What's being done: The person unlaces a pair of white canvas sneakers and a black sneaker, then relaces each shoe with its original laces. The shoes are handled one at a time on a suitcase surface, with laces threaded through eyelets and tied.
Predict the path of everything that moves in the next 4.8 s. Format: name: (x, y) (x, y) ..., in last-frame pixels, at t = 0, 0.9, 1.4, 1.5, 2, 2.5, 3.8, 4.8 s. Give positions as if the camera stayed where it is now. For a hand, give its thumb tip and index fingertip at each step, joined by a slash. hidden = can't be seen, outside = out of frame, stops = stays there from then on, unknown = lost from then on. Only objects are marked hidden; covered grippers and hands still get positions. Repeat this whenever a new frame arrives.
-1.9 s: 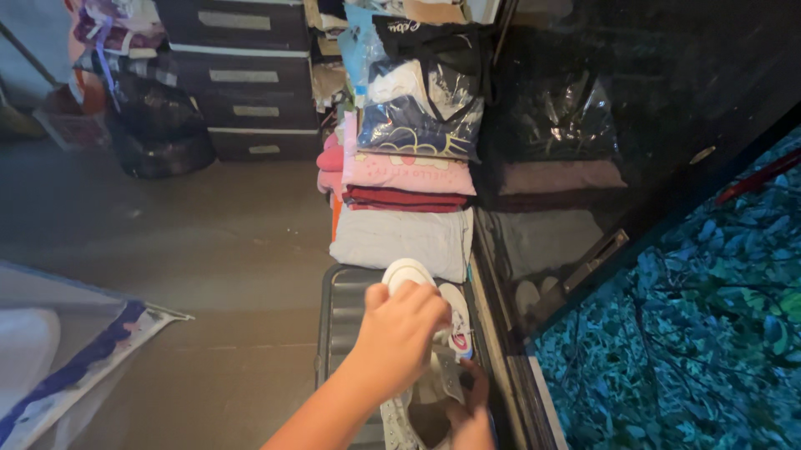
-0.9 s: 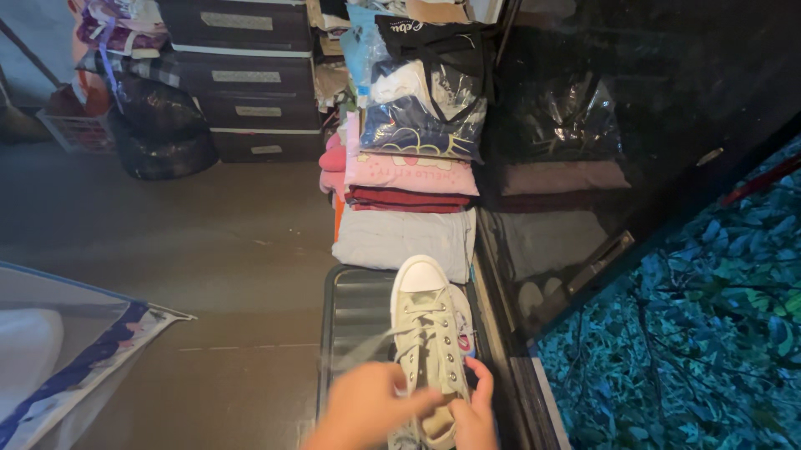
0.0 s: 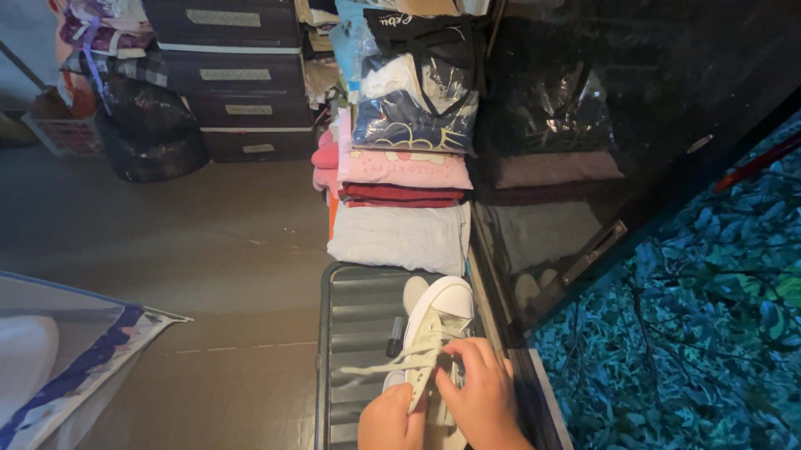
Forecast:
off-white shoelace: (413, 357) (409, 363) (425, 356) (440, 350) (417, 361) (479, 334) (443, 346) (430, 357)
left hand: (420, 401)/(415, 398) (410, 415)/(408, 403) (414, 419)/(407, 408) (415, 416)/(407, 410) (416, 424)/(409, 413) (411, 420)/(404, 414) (421, 419)/(413, 412) (412, 423)/(412, 416)
right hand: (438, 371)/(449, 349) (441, 377)/(448, 340) (446, 358)/(452, 352) (479, 333)/(482, 330) (443, 373)/(437, 355) (548, 289)/(554, 285) (478, 332)/(493, 312) (448, 364)/(453, 354)

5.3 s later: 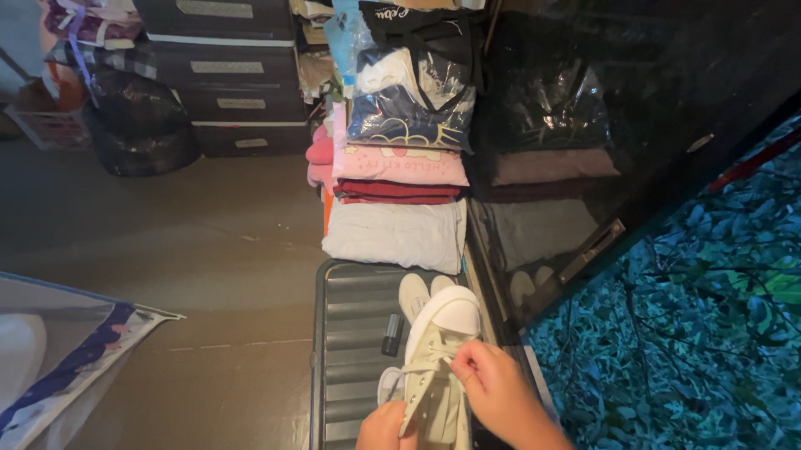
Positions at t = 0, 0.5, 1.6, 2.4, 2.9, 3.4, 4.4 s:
off-white canvas sneaker: (438, 369) (443, 367) (420, 362) (430, 362) (431, 366) (426, 364) (437, 364)
off-white shoelace: (436, 359) (447, 359) (426, 347) (511, 335) (435, 356) (426, 352) (440, 353)
right hand: (451, 365)/(463, 366) (469, 362)/(482, 381) (454, 368)/(448, 356) (604, 304)/(612, 301) (468, 373)/(471, 363) (433, 383)/(430, 361) (471, 335)/(469, 316)

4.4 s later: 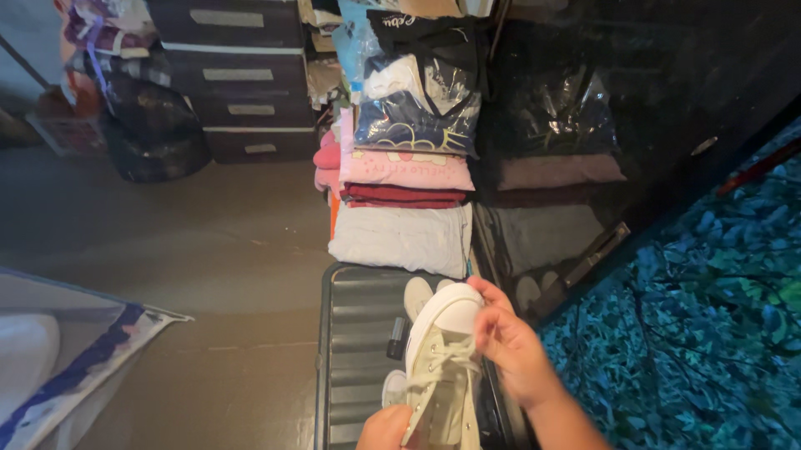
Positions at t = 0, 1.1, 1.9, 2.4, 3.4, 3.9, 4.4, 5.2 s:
off-white canvas sneaker: (443, 368) (437, 365) (442, 367) (446, 367) (423, 344) (444, 382) (453, 385) (420, 403)
off-white shoelace: (447, 356) (427, 338) (419, 343) (430, 346) (430, 353) (247, 385) (313, 347) (293, 427)
left hand: (419, 426)/(408, 422) (396, 329)/(398, 322) (369, 339)/(378, 326) (360, 342)/(365, 316) (460, 385)/(448, 380) (221, 301)/(237, 295) (341, 304)/(336, 300) outside/(292, 433)
right hand: (478, 338)/(477, 320) (442, 436)/(450, 393) (450, 439)/(449, 398) (456, 436)/(453, 400) (442, 431)/(440, 385) (452, 434)/(447, 405) (457, 432)/(449, 406) outside/(427, 446)

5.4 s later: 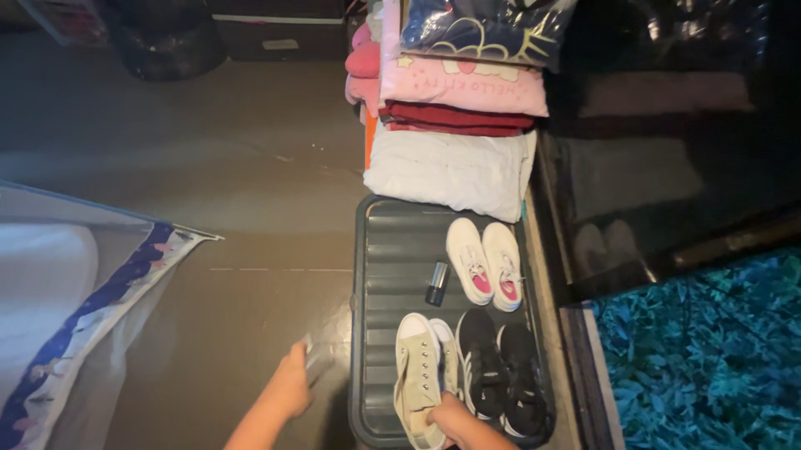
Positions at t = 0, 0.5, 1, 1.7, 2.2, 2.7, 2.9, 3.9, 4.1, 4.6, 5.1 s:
off-white canvas sneaker: (418, 378) (411, 374) (367, 374) stops
off-white canvas sneaker: (447, 356) (447, 356) (447, 356) (418, 381) (441, 443) (418, 432) (455, 447) outside outside outside outside
off-white shoelace: (315, 359) (361, 343) (368, 269) (367, 303) stops
off-white shoelace: outside outside outside (413, 377) hidden hidden hidden hidden hidden hidden hidden
left hand: (306, 384)/(303, 348) (343, 380)/(351, 360) (373, 282)/(373, 265) (385, 408)/(378, 397) (436, 435)/(395, 353) (427, 402)/(382, 338) (439, 425)/(398, 338) (446, 442)/(411, 328) (451, 440)/(416, 332) (447, 443)/(428, 339) (445, 434)/(419, 336)
right hand: (428, 416)/(433, 399) (419, 415)/(427, 396) (429, 427)/(425, 404) (438, 419)/(437, 407) outside/(473, 440) outside outside (558, 428)/(547, 403) (507, 426)/(508, 410) (569, 389)/(583, 373) (620, 363)/(639, 367)

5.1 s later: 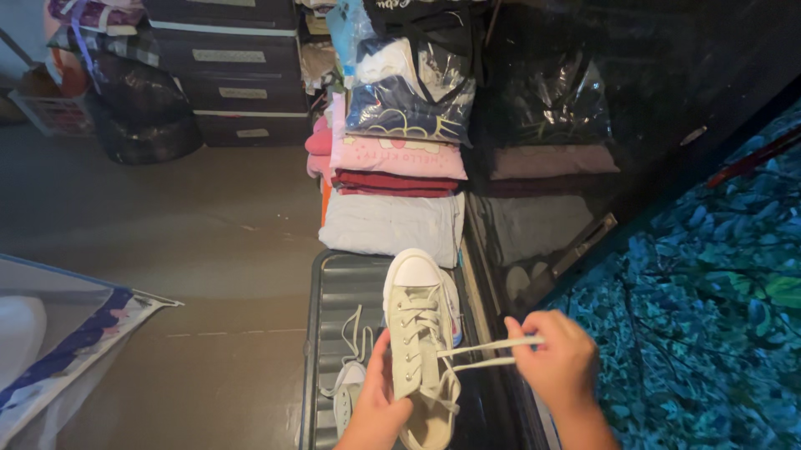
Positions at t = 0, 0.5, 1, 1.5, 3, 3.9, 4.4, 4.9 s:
off-white canvas sneaker: (419, 344) (421, 346) (435, 353) (437, 350) (430, 353) (441, 357) (448, 358) (441, 357)
off-white shoelace: (469, 351) (465, 354) (438, 357) (439, 359) (423, 374) (436, 370) (446, 369) (439, 364)
left hand: (408, 400)/(391, 331) (410, 405)/(392, 333) (422, 415)/(407, 341) (425, 416)/(408, 339) (410, 421)/(404, 345) (421, 429)/(412, 348) stops
right hand: (511, 325)/(526, 331) (508, 357)/(521, 313) (449, 394)/(449, 385) (442, 398)/(440, 382) (448, 404)/(442, 383) (464, 400)/(440, 377) (463, 385)/(462, 391) (455, 373)/(461, 365)

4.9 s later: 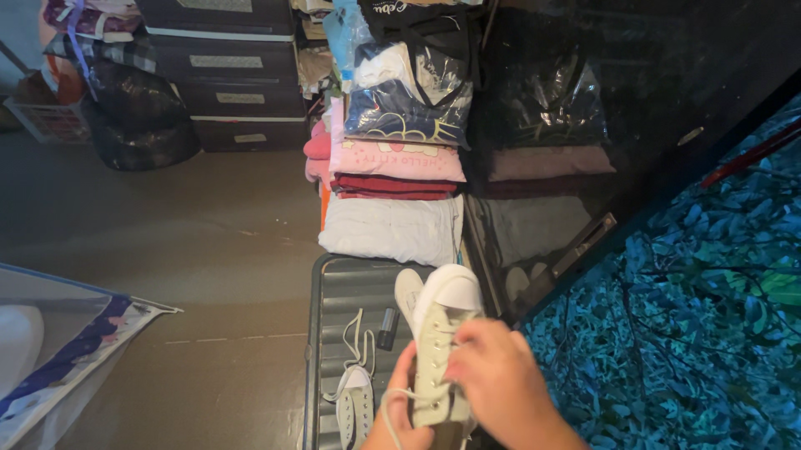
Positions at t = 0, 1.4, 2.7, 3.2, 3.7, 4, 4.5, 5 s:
off-white shoelace: (441, 363) (437, 370) (424, 375) (431, 368) (448, 374) (459, 367) (479, 365) (446, 351)
right hand: (457, 370)/(462, 363) (444, 389)/(442, 372) (464, 401)/(466, 392) (459, 391)/(457, 367) (486, 387)/(499, 368) (515, 378)/(518, 378) (541, 342)/(549, 354) (485, 360)/(481, 348)

